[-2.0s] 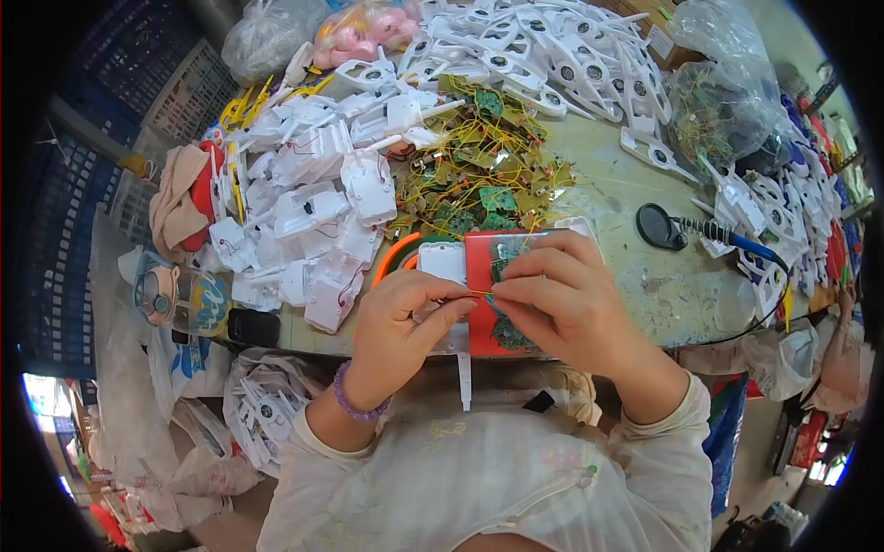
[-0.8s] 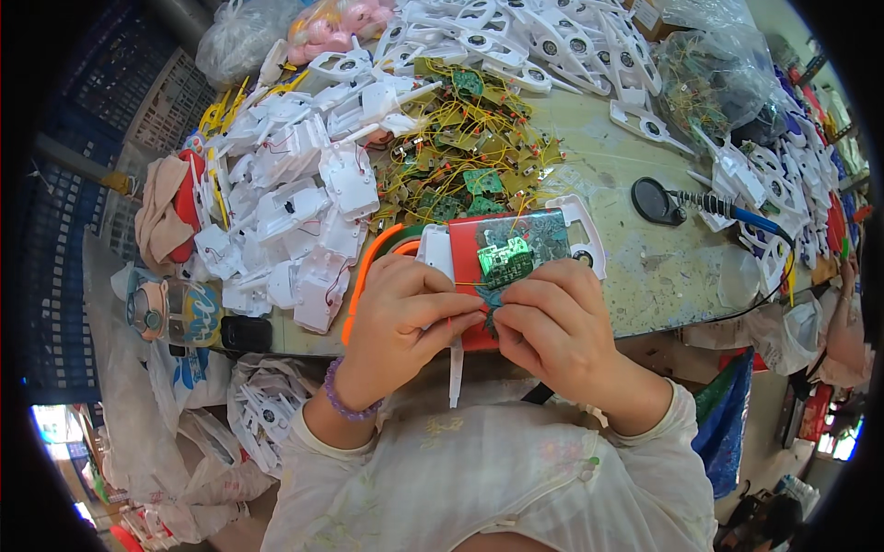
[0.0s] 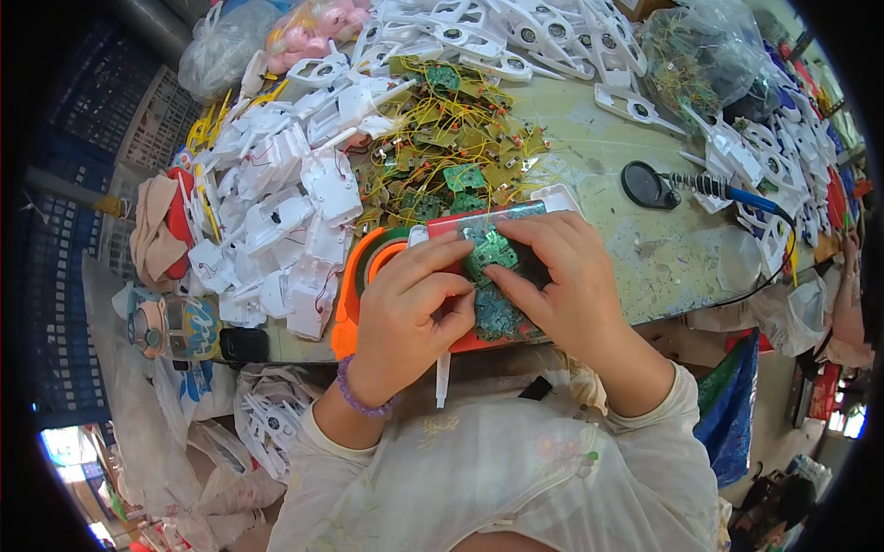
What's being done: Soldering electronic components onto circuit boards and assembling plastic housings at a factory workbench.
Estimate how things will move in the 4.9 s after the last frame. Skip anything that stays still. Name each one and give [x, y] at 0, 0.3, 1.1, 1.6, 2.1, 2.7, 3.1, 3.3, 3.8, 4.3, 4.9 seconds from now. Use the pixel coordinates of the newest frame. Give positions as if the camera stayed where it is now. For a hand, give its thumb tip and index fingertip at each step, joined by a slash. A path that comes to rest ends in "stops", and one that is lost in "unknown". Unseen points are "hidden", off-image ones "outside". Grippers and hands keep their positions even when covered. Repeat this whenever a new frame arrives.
blue and black soldering iron: [732, 193] [732, 193] [732, 189] [700, 348] [590, 352] [587, 349] [594, 335] [603, 323] [616, 333] [631, 296] [619, 298]
left hand: [465, 291]/[460, 283] [463, 295]/[458, 288] [461, 298]/[459, 287] [460, 301]/[460, 288] [463, 300]/[464, 288] [464, 301]/[464, 288] [465, 303]/[466, 288] [464, 303]/[466, 288] [464, 301]/[464, 288] [419, 295]/[407, 263] [461, 288]/[471, 276]
right hand: [498, 271]/[504, 227] [538, 253]/[550, 219] [733, 173]/[729, 174] [730, 396]/[738, 374] [599, 424]/[615, 390] [603, 426]/[614, 387] [634, 388]/[628, 363] [645, 368]/[645, 342] [662, 395]/[655, 363] [669, 348]/[667, 318] [652, 352]/[652, 316]

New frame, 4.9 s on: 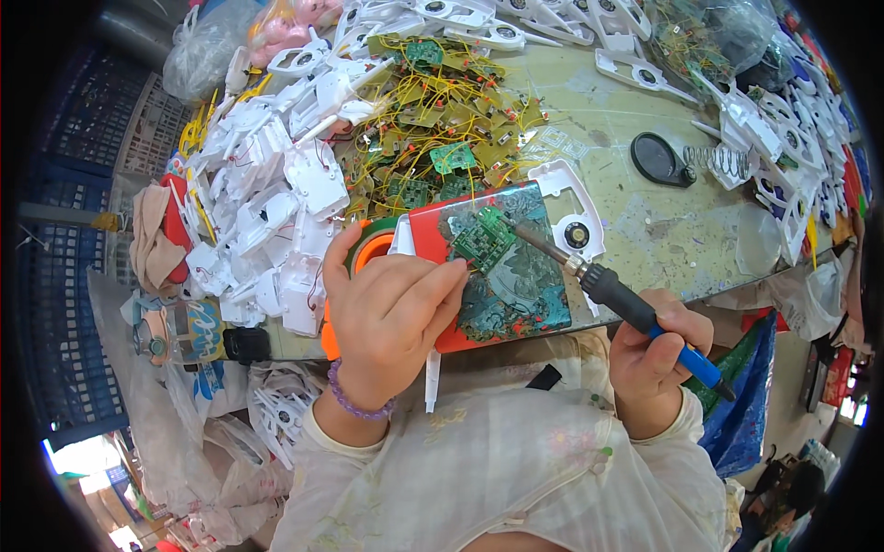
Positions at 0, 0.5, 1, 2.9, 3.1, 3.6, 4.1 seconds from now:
green circuit board with yellow wires: [482, 240] [481, 244] [465, 257] stops
blue and black soldering iron: [622, 301] [546, 163] [503, 189] [616, 316] [615, 316] [611, 324] [610, 326]
left hand: [452, 281]/[459, 270] [431, 285]/[438, 268] [437, 302]/[444, 283] [443, 312]/[443, 296] [443, 315]/[446, 290] [448, 303]/[446, 289] [450, 294]/[447, 281]
right hand: [661, 354]/[664, 311] [606, 192]/[571, 153] [574, 217]/[537, 167] [685, 329]/[658, 312] [683, 324]/[657, 311] [676, 334]/[655, 320] [671, 336]/[652, 323]

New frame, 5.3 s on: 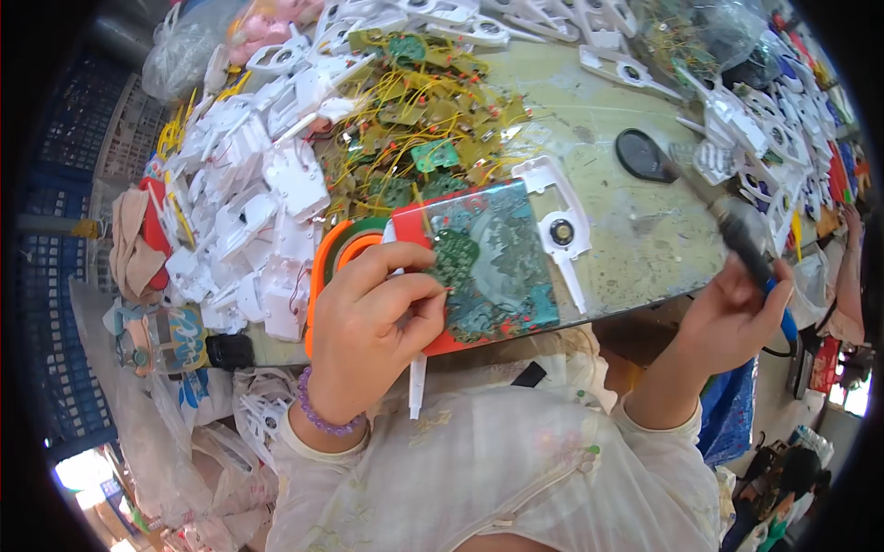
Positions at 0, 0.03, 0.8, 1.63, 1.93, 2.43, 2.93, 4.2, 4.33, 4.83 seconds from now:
green circuit board with yellow wires: [453, 258] [452, 258] [452, 253] [415, 253] [376, 291] [347, 280] [332, 276] hidden hidden hidden
blue and black soldering iron: [746, 248] [762, 241] [744, 162] [743, 169] stops
white front housing with speaker: [561, 232] [561, 232] [561, 232] [561, 232] [561, 232] [561, 232] [561, 232] [589, 214] [595, 204] [479, 280]
left hand: [429, 299]/[429, 288] [429, 298]/[428, 288] [428, 294]/[427, 282] [407, 302]/[392, 216] [350, 325]/[364, 251] [331, 320]/[312, 243] [336, 310]/[303, 245] [395, 298]/[389, 286] [386, 294]/[379, 282] [389, 296]/[382, 288]
right hand: [781, 298]/[763, 272] [793, 293]/[778, 268] [739, 143]/[733, 144] [472, 278]/[440, 217] [429, 293]/[398, 247] [390, 294]/[354, 234] [434, 279]/[416, 262] [607, 196]/[604, 182] [595, 188]/[592, 164] [479, 285]/[445, 271]

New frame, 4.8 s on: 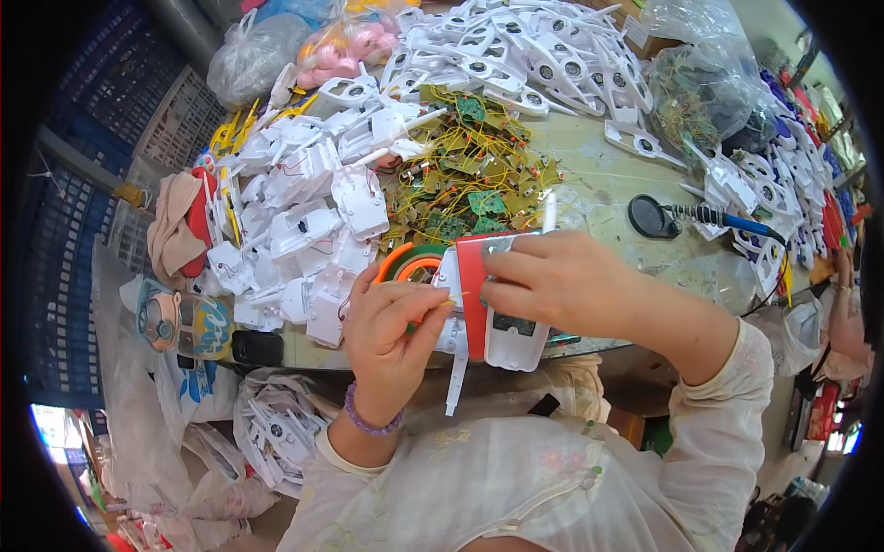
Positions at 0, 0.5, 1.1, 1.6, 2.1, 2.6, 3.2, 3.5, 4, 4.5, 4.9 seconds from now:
blue and black soldering iron: [728, 221] [728, 221] [732, 219] [774, 320] [612, 357] [605, 359] [608, 347] [607, 343] [598, 345] [643, 336] [658, 332]
left hand: [445, 307]/[443, 298] [483, 315]/[490, 301] [489, 299]/[488, 295] [494, 305]/[493, 299] [492, 304]/[494, 302] [498, 305]/[495, 304] [498, 306]/[495, 304] [497, 305]/[496, 303] [495, 304]/[494, 301] [496, 306]/[496, 300] [471, 309]/[485, 282]
right hand: [519, 306]/[495, 289] [711, 249]/[713, 238] [737, 210]/[731, 210] [806, 332]/[799, 320] [650, 410]/[657, 377] [637, 412]/[649, 383] [643, 382]/[653, 363] [645, 375]/[654, 358] [625, 379]/[636, 367] [697, 362]/[697, 344] [707, 357]/[703, 343]

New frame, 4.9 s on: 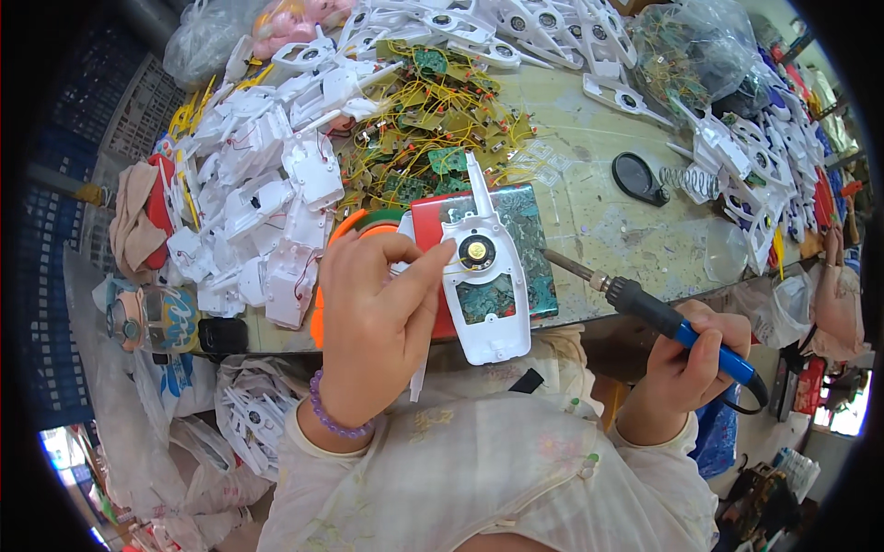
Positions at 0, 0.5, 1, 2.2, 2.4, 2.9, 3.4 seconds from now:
blue and black soldering iron: [649, 309] [639, 318] [614, 329] [598, 326] [598, 328] [593, 335] [588, 341]
left hand: [431, 282]/[445, 251] [452, 293]/[450, 285] [457, 289]/[452, 292] stops
right hand: [704, 339]/[699, 320] [697, 353]/[692, 329] [654, 362]/[663, 341] [633, 363]/[641, 344] [633, 365]/[639, 347] [621, 375]/[625, 363] [608, 383]/[622, 370]

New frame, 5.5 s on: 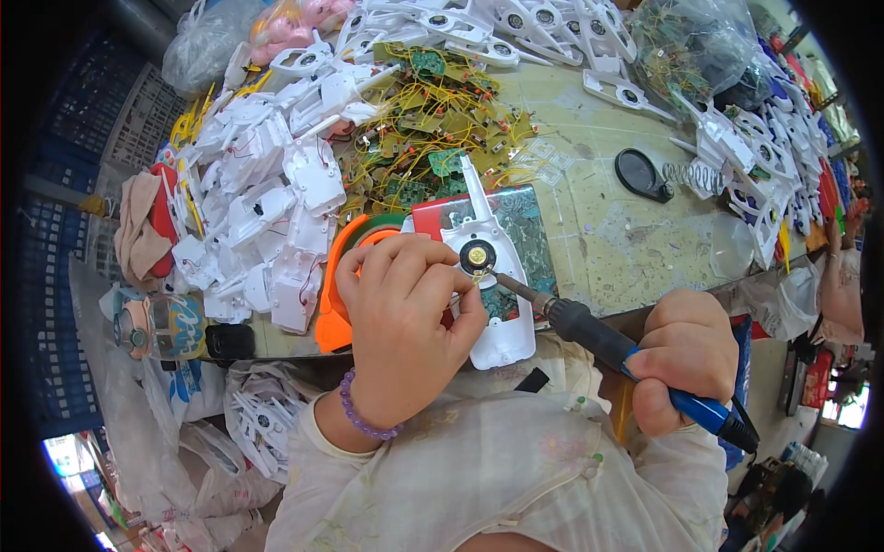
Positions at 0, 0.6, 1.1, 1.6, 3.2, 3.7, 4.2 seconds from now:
green circuit board with yellow wires: hidden hidden hidden hidden [403, 296] [395, 325] [395, 325]
blue and black soldering iron: [594, 335] [597, 332] [618, 326] [796, 235] [725, 198] stops
white front housing with speaker: [479, 261] [479, 261] [478, 261] [477, 260] [450, 259] [382, 287] [403, 283]
right hand: [612, 375]/[630, 360] [616, 365]/[634, 353] [637, 365]/[654, 350] [823, 259]/[813, 255] [492, 344]/[481, 321] [438, 397]/[393, 376] [441, 388]/[410, 361]

